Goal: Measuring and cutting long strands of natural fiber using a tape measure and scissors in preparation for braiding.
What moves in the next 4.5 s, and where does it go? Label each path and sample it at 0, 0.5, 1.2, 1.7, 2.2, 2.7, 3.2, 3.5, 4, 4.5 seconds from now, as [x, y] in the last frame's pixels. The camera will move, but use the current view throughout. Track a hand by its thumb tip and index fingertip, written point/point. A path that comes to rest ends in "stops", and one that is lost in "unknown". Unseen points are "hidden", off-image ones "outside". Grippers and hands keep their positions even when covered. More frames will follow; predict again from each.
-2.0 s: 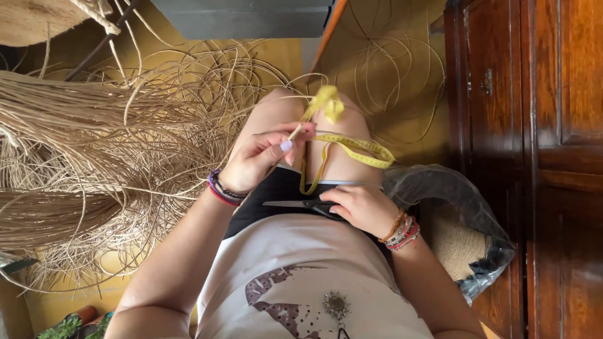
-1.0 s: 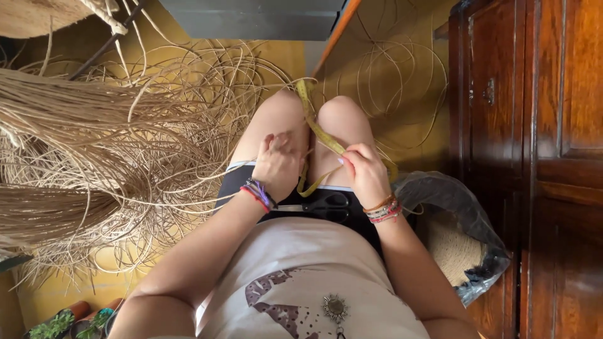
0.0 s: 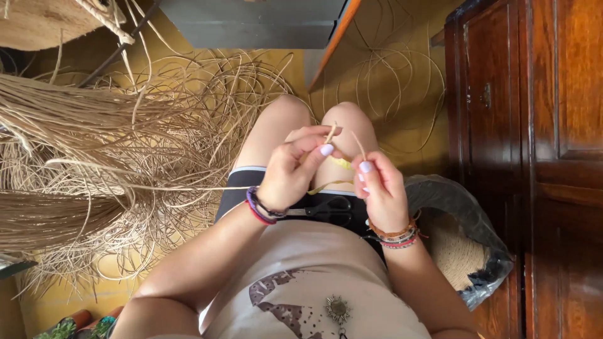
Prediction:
long tan fiber strands: [332, 135] [349, 137] [314, 126] [296, 119] [336, 137] [329, 144] [315, 139] [310, 135] [332, 143] [345, 140]
left hand: [331, 147]/[340, 154] [350, 146]/[360, 143] [278, 93]/[290, 96] [217, 90]/[236, 86] [246, 98]/[262, 95] [235, 94]/[250, 93] [246, 95]/[260, 93] [252, 95]/[265, 94] [268, 98]/[280, 101] [292, 104]/[301, 104]
right hand: [367, 161]/[353, 165] [348, 161]/[338, 157] [379, 176]/[377, 167] [378, 147]/[368, 163] [434, 178]/[428, 197] [387, 213]/[389, 207] [391, 206]/[388, 207] [389, 182]/[379, 186] [415, 183]/[406, 187] [504, 201]/[499, 193]

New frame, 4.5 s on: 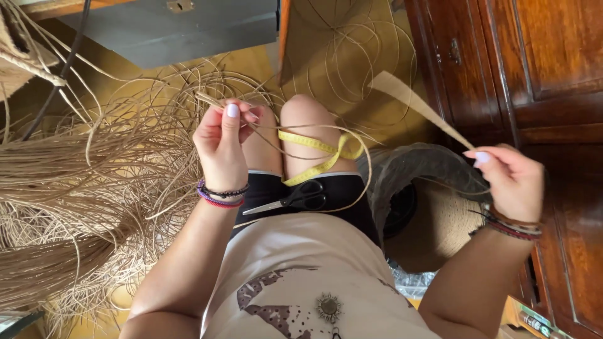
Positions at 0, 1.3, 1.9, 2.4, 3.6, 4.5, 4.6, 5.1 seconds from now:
long tan fiber strands: [301, 132] [329, 140] [317, 129] [329, 154] [339, 144] [338, 169] [342, 155] [338, 146]
left hand: [233, 109]/[243, 107] [290, 112]/[304, 101] [294, 111]/[307, 124] [299, 154]/[319, 138] [203, 149]/[201, 148] [329, 203]/[316, 135] [356, 192]/[348, 158] [207, 167]/[211, 156]
right hand: [480, 160]/[473, 153] [380, 157]/[376, 157] [340, 152]/[340, 155] [351, 158]/[357, 158] [447, 154]/[445, 163] [377, 172]/[371, 166] [359, 172]/[352, 169] [422, 158]/[419, 158]

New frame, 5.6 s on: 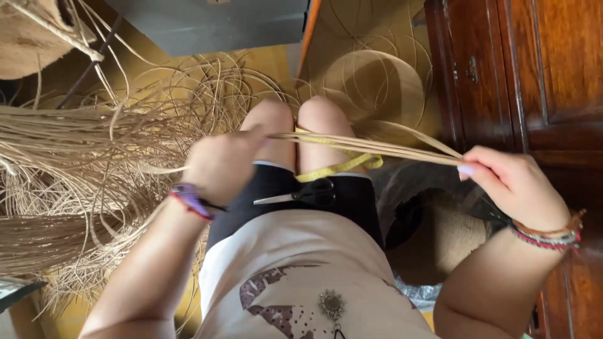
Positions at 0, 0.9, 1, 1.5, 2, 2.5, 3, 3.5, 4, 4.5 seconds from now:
long tan fiber strands: [363, 145] [357, 151] [361, 165] [342, 147] [361, 152] [355, 165] [344, 139] [326, 121] [343, 140] [336, 159]
left hand: [244, 150]/[253, 137] [273, 159]/[282, 150] [344, 188]/[341, 167] [261, 147]/[251, 149] [292, 147]/[292, 135] [359, 180]/[355, 148] [251, 146]/[243, 130] [250, 130]/[238, 130] [292, 138]/[288, 134] [336, 170]/[333, 159]
right hand: [472, 170]/[465, 173] [417, 166]/[417, 164] [385, 172]/[383, 171] [419, 169]/[418, 169] [425, 169]/[424, 172] [362, 167]/[365, 162] [418, 162]/[418, 161] [409, 150]/[406, 152] [388, 157]/[385, 149] [347, 161]/[343, 156]

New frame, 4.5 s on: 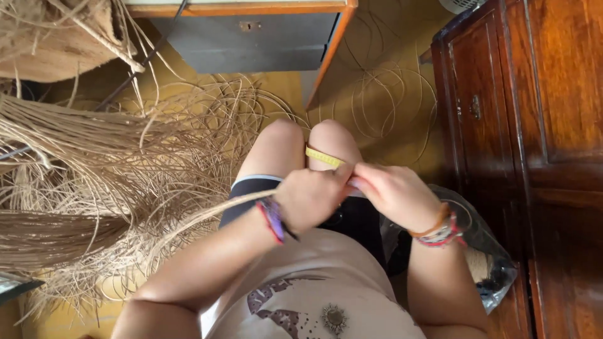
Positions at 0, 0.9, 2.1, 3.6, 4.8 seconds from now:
black-handled scissors: [335, 216] [335, 216] [317, 203] [314, 214] [314, 212]
long tan fiber strands: [347, 179] [342, 171] [305, 143] [312, 145] [303, 139]
left hand: [345, 189]/[343, 179] [296, 177]/[289, 179] [291, 156]/[295, 167] [303, 159]/[301, 179] [298, 150]/[300, 169]
right hand: [358, 181]/[353, 176] [393, 179]/[388, 180] [340, 216]/[329, 196] [332, 214]/[328, 209] [317, 179]/[318, 177]

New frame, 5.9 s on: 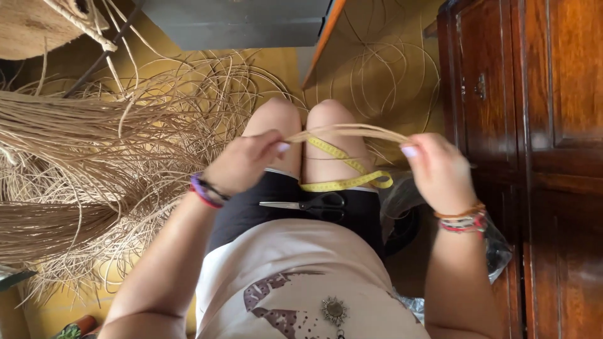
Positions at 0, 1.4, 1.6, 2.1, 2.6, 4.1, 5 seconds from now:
long tan fiber strands: [347, 130] [366, 134] [354, 165] [382, 133] [439, 121] [377, 170] [418, 126]
left hand: [279, 150]/[284, 147] [341, 218]/[341, 209] [279, 162]/[282, 162] [344, 202]/[341, 195] [317, 159]/[315, 145] [288, 120]/[280, 118] [313, 137]/[307, 141]
right hand: [405, 148]/[409, 140] [341, 179]/[349, 181] [369, 204]/[366, 208] [344, 174]/[348, 162] [485, 164]/[470, 173] [394, 228]/[381, 238] [421, 175]/[442, 89]

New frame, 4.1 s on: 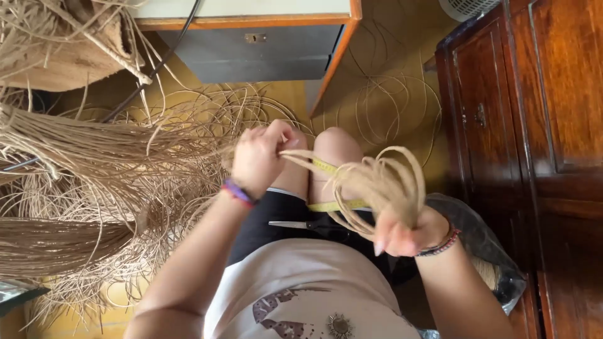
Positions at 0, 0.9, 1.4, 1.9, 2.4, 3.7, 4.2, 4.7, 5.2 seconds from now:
long tan fiber strands: [379, 186] [415, 145] [389, 181] [377, 172] [409, 172] [376, 173] [369, 175] [426, 144] [434, 95]
left hand: [295, 140]/[288, 138] [318, 156]/[313, 160] [287, 148]/[280, 139] [307, 192]/[326, 187] [340, 235]/[337, 233] [323, 233]/[330, 220] [324, 152]/[345, 141] [399, 138]/[380, 131] [403, 106]/[384, 103]
right hand: [395, 241]/[383, 250] [419, 189]/[434, 112] [428, 225]/[394, 173] [362, 203]/[378, 231] [348, 192]/[346, 169] [351, 209]/[365, 233] [410, 211]/[408, 201] [423, 163]/[441, 150] [454, 119]/[443, 126]

